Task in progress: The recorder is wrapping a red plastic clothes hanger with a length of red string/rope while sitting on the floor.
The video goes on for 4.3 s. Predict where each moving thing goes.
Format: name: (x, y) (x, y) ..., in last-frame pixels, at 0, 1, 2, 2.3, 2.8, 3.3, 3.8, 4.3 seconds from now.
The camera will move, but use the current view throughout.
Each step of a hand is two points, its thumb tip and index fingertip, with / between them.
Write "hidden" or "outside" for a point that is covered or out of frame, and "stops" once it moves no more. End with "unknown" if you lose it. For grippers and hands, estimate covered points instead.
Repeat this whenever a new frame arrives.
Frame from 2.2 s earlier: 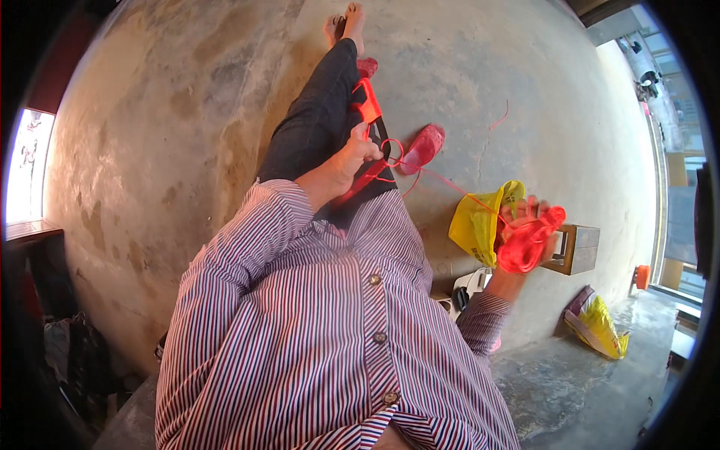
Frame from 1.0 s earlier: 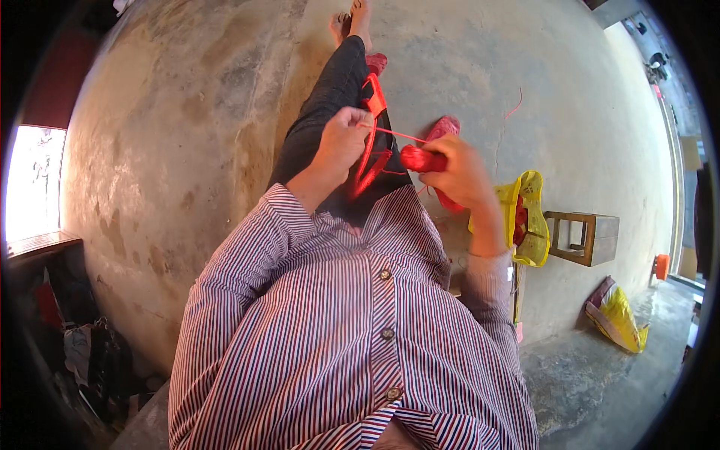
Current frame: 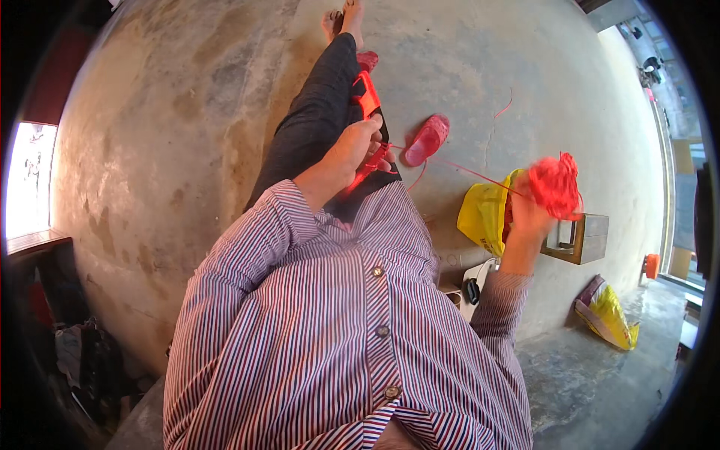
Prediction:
bundle of red cord: (556, 186) (343, 116) (538, 273) (544, 317) (391, 151) (400, 124) (516, 167) (535, 230)
left hand: (378, 117)/(381, 139) (354, 123)/(367, 100) (390, 156)/(374, 123) (394, 154)/(386, 112) (368, 129)/(369, 133) (367, 111)/(372, 113) (373, 112)/(380, 134) (380, 124)/(373, 127)
right hand: (567, 189)/(556, 164) (428, 148)/(416, 135) (549, 247)/(519, 225) (607, 308)/(579, 264) (391, 161)/(388, 139) (405, 134)/(413, 117) (538, 169)/(528, 148) (553, 225)/(548, 204)

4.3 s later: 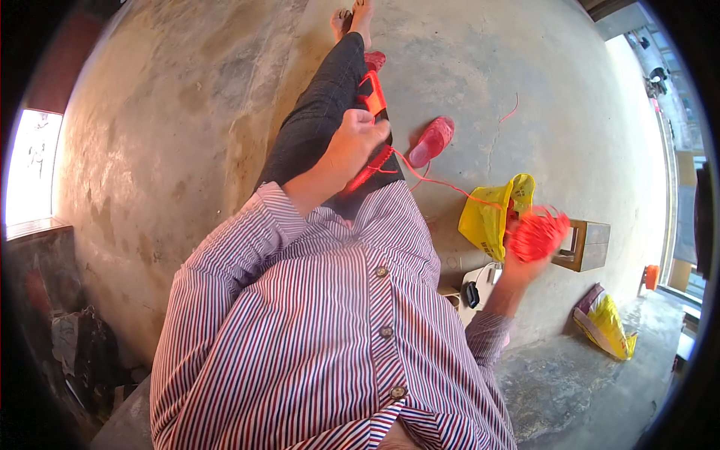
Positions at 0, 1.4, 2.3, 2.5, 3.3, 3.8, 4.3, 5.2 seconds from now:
bundle of red cord: (538, 235) (530, 222) (454, 214) (443, 233) (394, 149) (532, 153) (498, 267) (348, 122)
left hand: (385, 123)/(379, 126) (398, 165)/(371, 121) (393, 168)/(376, 112) (397, 164)/(378, 112) (375, 112)/(368, 113) (386, 126)/(385, 131) (380, 111)/(385, 143) (358, 131)/(370, 122)
right hand: (555, 231)/(551, 209) (552, 229)/(552, 206) (455, 204)/(446, 184) (442, 224)/(436, 198) (392, 145)/(399, 125) (546, 159)/(533, 139) (484, 263)/(488, 253) (397, 145)/(399, 130)

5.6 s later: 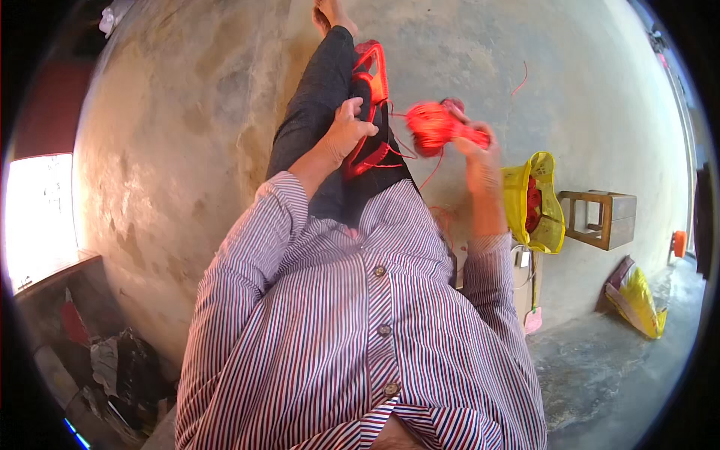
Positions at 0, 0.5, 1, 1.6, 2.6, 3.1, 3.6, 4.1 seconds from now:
bundle of red cord: (443, 127) (487, 196) (422, 198) (406, 159) (575, 189) (462, 206) (338, 119) (444, 120)
left hand: (375, 131)/(367, 104) (386, 150)/(372, 119) (385, 148)/(371, 117) (373, 128)/(373, 131) (384, 131)/(390, 136) (418, 188)/(414, 160) (357, 128)/(366, 122) (384, 139)/(373, 116)
right hand: (458, 143)/(465, 131) (500, 172)/(492, 159) (412, 173)/(410, 172) (396, 153)/(397, 138) (579, 189)/(570, 164) (455, 203)/(450, 188) (405, 140)/(402, 124) (474, 132)/(468, 110)

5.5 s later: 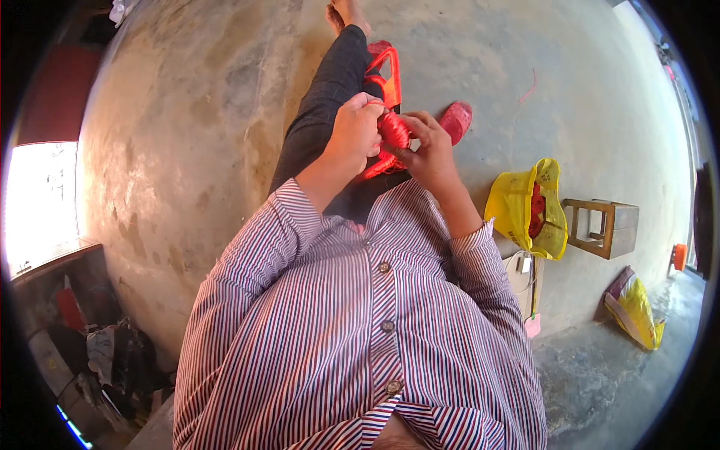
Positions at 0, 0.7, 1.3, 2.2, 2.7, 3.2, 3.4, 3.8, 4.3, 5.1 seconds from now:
red cord-wrapped clothes hanger: (390, 109) (392, 110) (388, 110) (387, 110) (395, 123) stops
bundle of red cord: (394, 130) (548, 232) (428, 178) (446, 132) (515, 196) (447, 199) (450, 204) (417, 165) (405, 159) (590, 237)
left hand: (375, 105)/(379, 107) (393, 141)/(403, 142) (433, 189)/(433, 156) (383, 131)/(378, 105) (392, 159)/(384, 127) (394, 156)/(389, 127) (400, 152)/(394, 110) (378, 130)/(377, 135) (384, 120)/(387, 127) (394, 139)/(401, 147)
right hand: (395, 139)/(399, 118) (577, 213)/(570, 189) (455, 160)/(423, 152) (462, 149)/(464, 133) (526, 188)/(519, 159) (450, 189)/(440, 172) (461, 205)/(451, 181) (424, 172)/(424, 150) (401, 164)/(409, 134) (607, 237)/(601, 213)

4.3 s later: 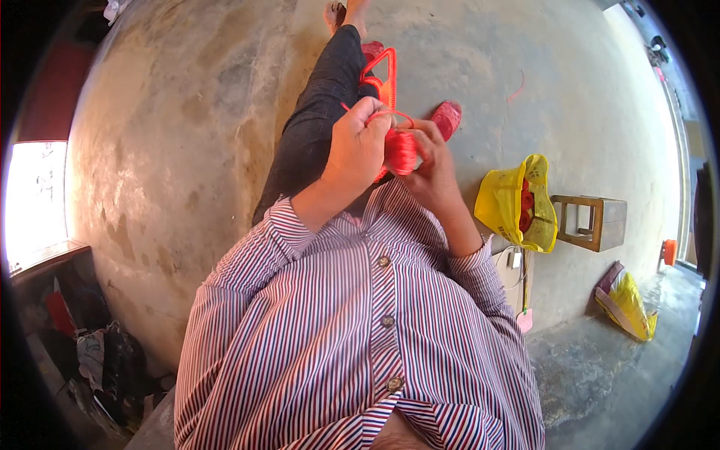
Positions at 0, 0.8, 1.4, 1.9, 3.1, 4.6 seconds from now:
bundle of red cord: (399, 152) (579, 227) (364, 115) (397, 141) (404, 168) (559, 213)
left hand: (380, 113)/(383, 120) (387, 134)/(393, 143) (371, 124)/(374, 95) (375, 142)/(378, 121) (375, 135)/(376, 137) (385, 134)/(391, 144)
right hand: (396, 157)/(403, 128) (596, 227)/(589, 205) (462, 130)/(441, 123) (409, 149)/(413, 126) (419, 175)/(413, 151) (602, 185)/(580, 164)

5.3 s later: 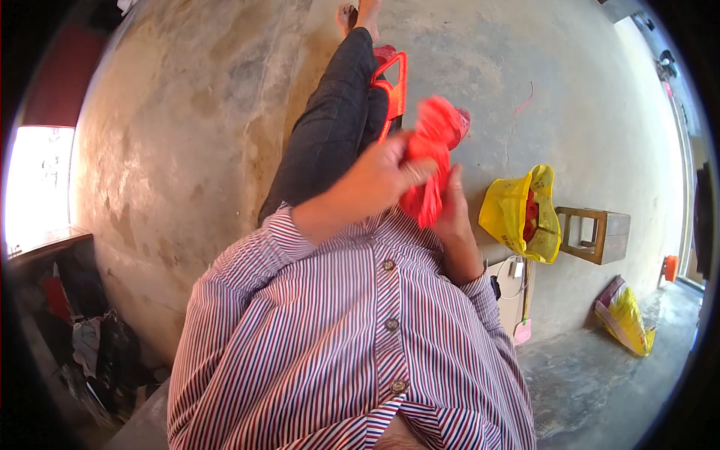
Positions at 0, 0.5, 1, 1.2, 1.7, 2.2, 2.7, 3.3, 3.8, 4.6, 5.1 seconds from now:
red cord-wrapped clothes hanger: (393, 118) (393, 118) (393, 118) (396, 120) (400, 131) (406, 128) (401, 128) stops
bundle of red cord: (431, 157) (358, 140) (391, 151) (441, 138) (502, 271) (667, 302) (416, 175) (517, 144) (666, 322) (358, 110) (407, 157)
left hand: (432, 163)/(437, 137) (367, 150)/(371, 140) (375, 133)/(371, 106) (385, 137)/(376, 118) (396, 159)/(400, 135) (404, 165)/(410, 121) (377, 144)/(372, 145) (392, 122)/(399, 132) (396, 150)/(401, 154) (358, 115)/(366, 89) (383, 155)/(388, 124)
right hand: (459, 162)/(429, 144) (405, 159)/(404, 144) (413, 159)/(419, 137) (449, 150)/(454, 130) (551, 247)/(514, 208) (668, 248)/(672, 270) (409, 172)/(410, 155) (520, 183)/(517, 121) (666, 313)/(661, 314) (467, 138)/(452, 133) (420, 167)/(426, 146)

